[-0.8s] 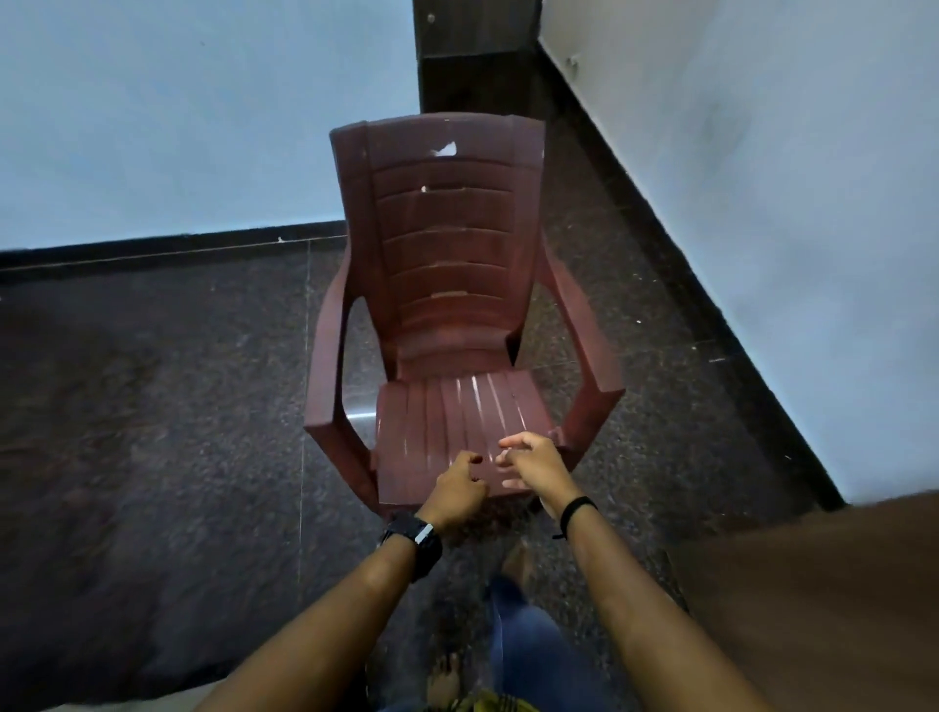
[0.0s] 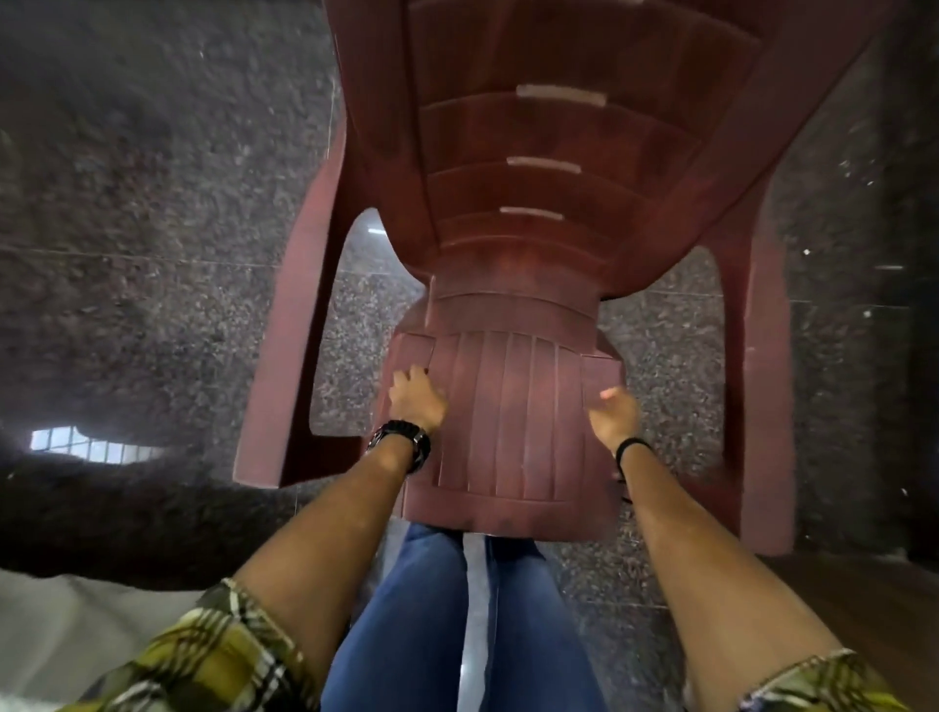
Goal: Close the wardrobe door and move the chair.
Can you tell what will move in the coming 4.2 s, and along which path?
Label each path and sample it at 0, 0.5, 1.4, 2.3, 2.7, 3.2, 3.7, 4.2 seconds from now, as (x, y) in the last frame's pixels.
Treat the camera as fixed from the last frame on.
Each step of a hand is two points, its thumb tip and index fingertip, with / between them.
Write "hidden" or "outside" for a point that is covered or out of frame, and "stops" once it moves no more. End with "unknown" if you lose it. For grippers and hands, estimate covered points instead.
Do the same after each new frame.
maroon plastic armchair: (514, 301) (511, 292) (638, 260) outside outside outside outside outside
left hand: (437, 392)/(419, 373) (434, 375)/(391, 366) (490, 336)/(446, 328) (924, 303)/(857, 265) outside outside/(927, 358) outside/(918, 359) outside/(910, 352)
right hand: (594, 409)/(599, 405) (587, 375)/(600, 388) (681, 390)/(681, 412) outside outside outside/(920, 577) outside/(913, 568) outside/(931, 582)

